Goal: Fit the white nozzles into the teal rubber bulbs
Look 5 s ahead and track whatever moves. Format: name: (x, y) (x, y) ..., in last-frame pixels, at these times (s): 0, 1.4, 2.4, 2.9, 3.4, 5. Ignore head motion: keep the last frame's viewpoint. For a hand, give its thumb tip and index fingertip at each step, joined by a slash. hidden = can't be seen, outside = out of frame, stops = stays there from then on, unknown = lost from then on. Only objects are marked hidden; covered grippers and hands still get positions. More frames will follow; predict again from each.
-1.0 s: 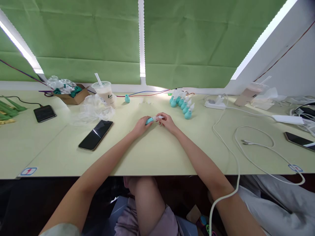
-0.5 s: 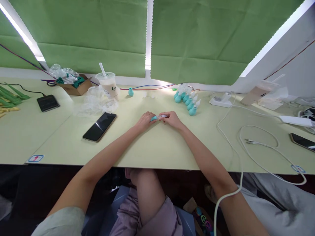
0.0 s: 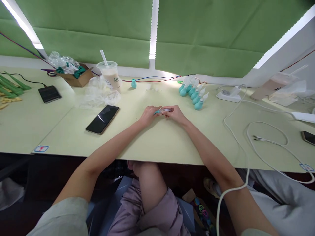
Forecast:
teal rubber bulb: (157, 112) (158, 113) (170, 103) (174, 102) (179, 101) (172, 103)
white pointed nozzle: (166, 111) (166, 111) (172, 94) (177, 92) (179, 91) (175, 92)
left hand: (160, 114)/(162, 107) (162, 116)/(159, 114) (140, 93)/(145, 93) (138, 91)/(144, 96) (139, 93)/(145, 97) (142, 93)/(148, 100)
right hand: (161, 112)/(160, 111) (161, 113)/(161, 114) (168, 103)/(167, 103) (170, 102)/(170, 101) (175, 101)/(174, 99) (173, 98)/(171, 98)

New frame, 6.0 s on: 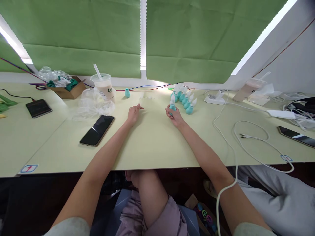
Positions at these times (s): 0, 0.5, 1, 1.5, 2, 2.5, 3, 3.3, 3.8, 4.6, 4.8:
teal rubber bulb: (172, 109) (172, 110) (169, 111) (167, 111) (168, 109) (170, 109) (167, 110) (165, 111) (157, 118) (159, 118) (161, 116)
white pointed nozzle: (173, 100) (173, 100) (169, 102) (168, 102) (172, 101) (172, 99) (169, 101) (166, 101) (151, 111) (154, 117) (156, 114)
right hand: (165, 108)/(168, 108) (168, 105)/(171, 108) (162, 109)/(166, 112) (162, 109)/(161, 110) (167, 105)/(165, 107) (167, 108)/(167, 106) (169, 105)/(164, 107) (165, 108)/(161, 110) (154, 122)/(153, 117) (155, 120)/(155, 119) (156, 116)/(157, 115)

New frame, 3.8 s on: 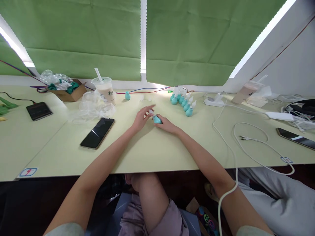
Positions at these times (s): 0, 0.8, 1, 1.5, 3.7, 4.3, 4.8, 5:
teal rubber bulb: (157, 120) (160, 120) (161, 118) (176, 104) stops
white pointed nozzle: (151, 113) (154, 119) (156, 116) hidden (178, 98) stops
left hand: (152, 113)/(154, 106) (154, 119)/(156, 119) (153, 117)/(153, 110) (139, 108)/(140, 110) (141, 111)/(142, 116) (141, 111)/(142, 116) (140, 111)/(141, 114) (139, 111)/(140, 114)
right hand: (154, 124)/(153, 119) (155, 122)/(155, 121) (156, 118)/(157, 117) (175, 100)/(177, 98) unknown

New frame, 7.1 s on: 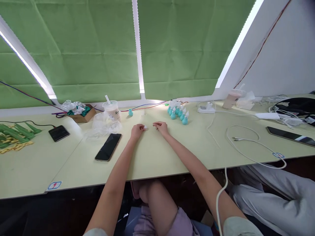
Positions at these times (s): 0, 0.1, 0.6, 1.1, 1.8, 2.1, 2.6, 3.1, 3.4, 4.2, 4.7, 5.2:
small white nozzle collar: (145, 128) (147, 129) (151, 127) (152, 127) (153, 127) (154, 128) (153, 127) (152, 125) (158, 123) (165, 125) stops
left hand: (145, 130)/(145, 127) (147, 130)/(147, 128) (150, 130)/(151, 128) (151, 129)/(152, 128) (151, 128)/(153, 129) (151, 128)/(153, 129) (151, 128)/(153, 129) (151, 127)/(152, 128) (151, 128)/(151, 128) (146, 128)/(148, 128) (136, 123)/(138, 123) (137, 123)/(138, 121)
right hand: (153, 125)/(153, 124) (153, 125)/(153, 125) (153, 125)/(152, 126) (152, 126)/(153, 126) (154, 127)/(154, 126) (153, 128)/(154, 127) (152, 127)/(153, 127) (151, 126)/(151, 125) (157, 123)/(157, 123) (165, 125)/(166, 124) (146, 117)/(147, 113) (143, 116)/(143, 116)

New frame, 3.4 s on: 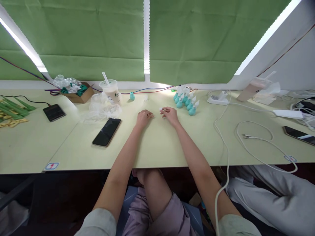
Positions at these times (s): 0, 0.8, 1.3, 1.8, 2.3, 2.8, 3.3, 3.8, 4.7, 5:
small white nozzle collar: (161, 110) (168, 114) (167, 113) (167, 113) (167, 113) (167, 113) (167, 113) hidden hidden hidden
small white nozzle piece: (146, 98) (146, 98) (146, 98) (142, 100) (140, 108) (135, 111) (136, 109) (151, 112) (154, 115) (154, 115)
left hand: (152, 116)/(152, 115) (147, 114)/(149, 115) (136, 108)/(138, 109) (138, 109)/(138, 106) (141, 109)/(141, 108) (134, 106)/(134, 106) (136, 106)/(137, 106) (150, 110)/(152, 110) (156, 113)/(156, 115) (155, 112)/(156, 116)
right hand: (159, 111)/(160, 110) (169, 113)/(169, 112) (148, 103)/(149, 98) (144, 101)/(144, 101) (141, 109)/(142, 111) (151, 102)/(151, 100) (148, 98)/(147, 98) (153, 111)/(151, 112) (155, 112)/(154, 112) (156, 112)/(153, 112)

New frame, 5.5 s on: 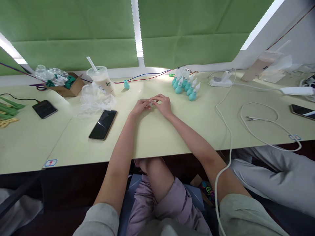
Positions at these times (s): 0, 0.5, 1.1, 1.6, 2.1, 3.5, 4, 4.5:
small white nozzle piece: (151, 103) (151, 103) (152, 101) (152, 101) (152, 100) (156, 103) (158, 107) (157, 107)
left hand: (152, 100)/(154, 103) (154, 100)/(153, 105) (154, 100)/(155, 99) (154, 99)/(154, 98) (154, 100)/(154, 98) (156, 104)/(154, 103) (158, 108)/(156, 107) (158, 107)/(156, 106)
right hand: (152, 100)/(150, 99) (151, 100)/(149, 98) (152, 99)/(151, 96) (152, 99)/(151, 97) (154, 96)/(152, 92) (157, 104)/(160, 104) (159, 109)/(161, 108) (156, 108)/(159, 107)

